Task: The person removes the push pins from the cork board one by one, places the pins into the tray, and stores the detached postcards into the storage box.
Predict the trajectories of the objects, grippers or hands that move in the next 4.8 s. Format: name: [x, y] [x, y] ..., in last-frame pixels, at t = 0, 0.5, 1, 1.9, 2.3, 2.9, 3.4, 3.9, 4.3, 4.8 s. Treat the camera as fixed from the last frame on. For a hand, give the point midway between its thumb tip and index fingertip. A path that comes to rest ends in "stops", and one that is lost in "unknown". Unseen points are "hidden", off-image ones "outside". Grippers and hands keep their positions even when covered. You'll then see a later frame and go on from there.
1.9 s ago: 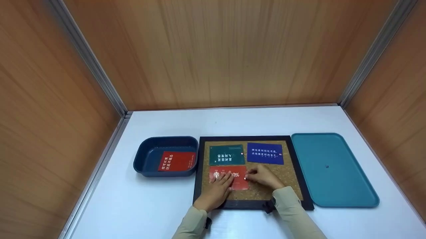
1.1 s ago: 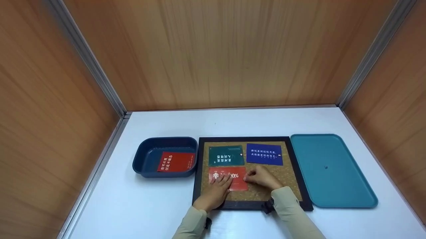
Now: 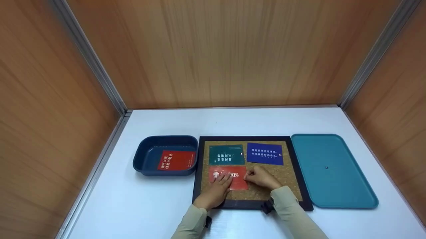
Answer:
white push pin: [244, 179] [245, 178] [246, 178] [262, 169] [270, 165] [289, 162] [304, 162] [315, 163] [323, 164] [330, 165]
right hand: [242, 180] [242, 179] [243, 178] [259, 169] [268, 166] [286, 161] [301, 162] [313, 164] [321, 165] [328, 167]

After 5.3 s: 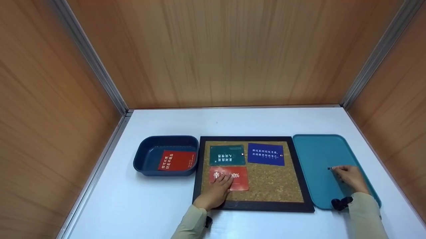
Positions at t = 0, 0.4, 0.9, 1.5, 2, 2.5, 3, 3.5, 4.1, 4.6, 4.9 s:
right hand: [331, 171] [330, 172] [331, 172] [331, 172] [333, 169] [325, 159] [312, 154] [298, 152] [277, 155] [259, 160] [252, 163]

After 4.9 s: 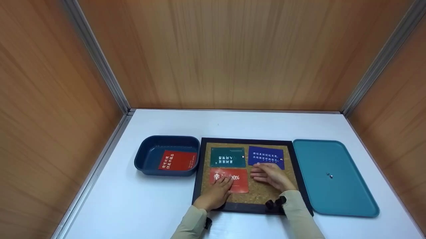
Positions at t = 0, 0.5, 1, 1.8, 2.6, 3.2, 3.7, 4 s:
left hand: [230, 186] [230, 186] [230, 186] [230, 186] [230, 186] [230, 186] [229, 184] [225, 176]
right hand: [252, 165] [249, 168] [249, 168] [249, 168] [241, 173] [242, 177] stops

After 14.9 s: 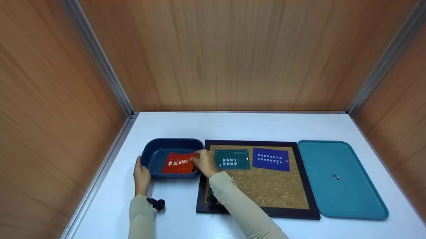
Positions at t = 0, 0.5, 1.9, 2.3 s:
right hand: [188, 155] [189, 156] [192, 153] [197, 151]

